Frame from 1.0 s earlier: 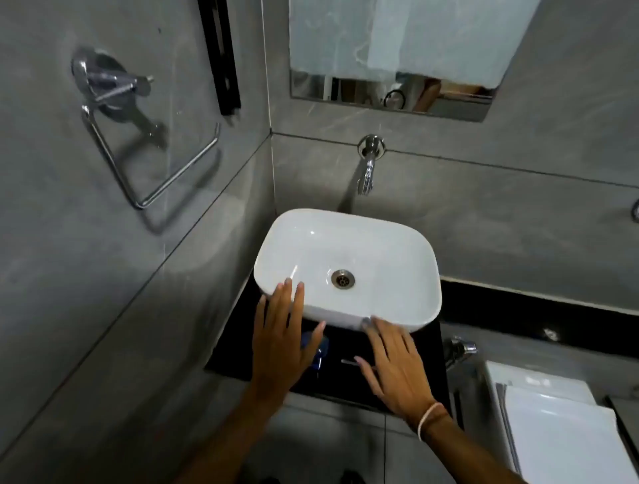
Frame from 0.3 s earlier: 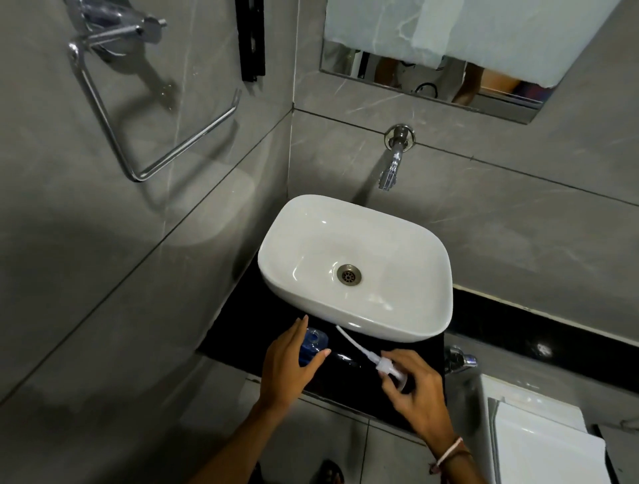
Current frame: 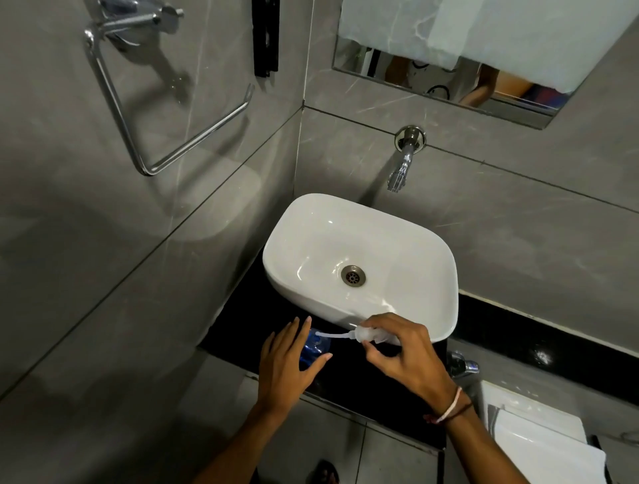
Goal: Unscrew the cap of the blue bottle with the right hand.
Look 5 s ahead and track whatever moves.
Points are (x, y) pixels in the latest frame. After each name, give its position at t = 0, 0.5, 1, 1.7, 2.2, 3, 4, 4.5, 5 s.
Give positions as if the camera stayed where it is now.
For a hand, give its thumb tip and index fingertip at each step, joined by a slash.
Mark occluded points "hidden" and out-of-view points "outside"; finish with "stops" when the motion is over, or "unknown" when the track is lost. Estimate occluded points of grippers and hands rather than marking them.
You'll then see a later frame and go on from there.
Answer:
white pump cap with tube: (365, 334) (324, 329) (318, 338) (320, 333) stops
right hand: (366, 342)/(362, 329) (334, 333)/(320, 325) (319, 340)/(311, 339) (310, 348)/(318, 327) (309, 352)/(316, 326) (310, 346)/(318, 328) (311, 344)/(312, 330) (314, 339)/(313, 329) (313, 338)/(312, 333)

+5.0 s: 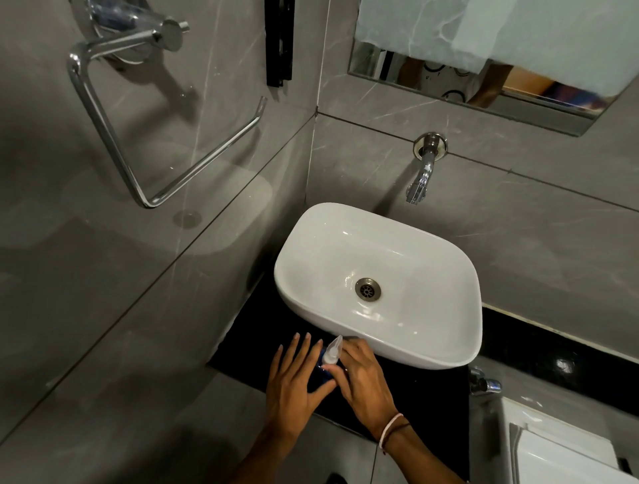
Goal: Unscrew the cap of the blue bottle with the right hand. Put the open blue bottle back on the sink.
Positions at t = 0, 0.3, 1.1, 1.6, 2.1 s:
left hand: (334, 379)/(318, 343) (334, 378)/(318, 344) (335, 377)/(318, 345) (335, 379)/(319, 345) (332, 376)/(303, 352)
right hand: (326, 362)/(325, 355) (324, 362)/(326, 350) (327, 376)/(321, 340) (322, 372)/(331, 355) (332, 361)/(333, 355)

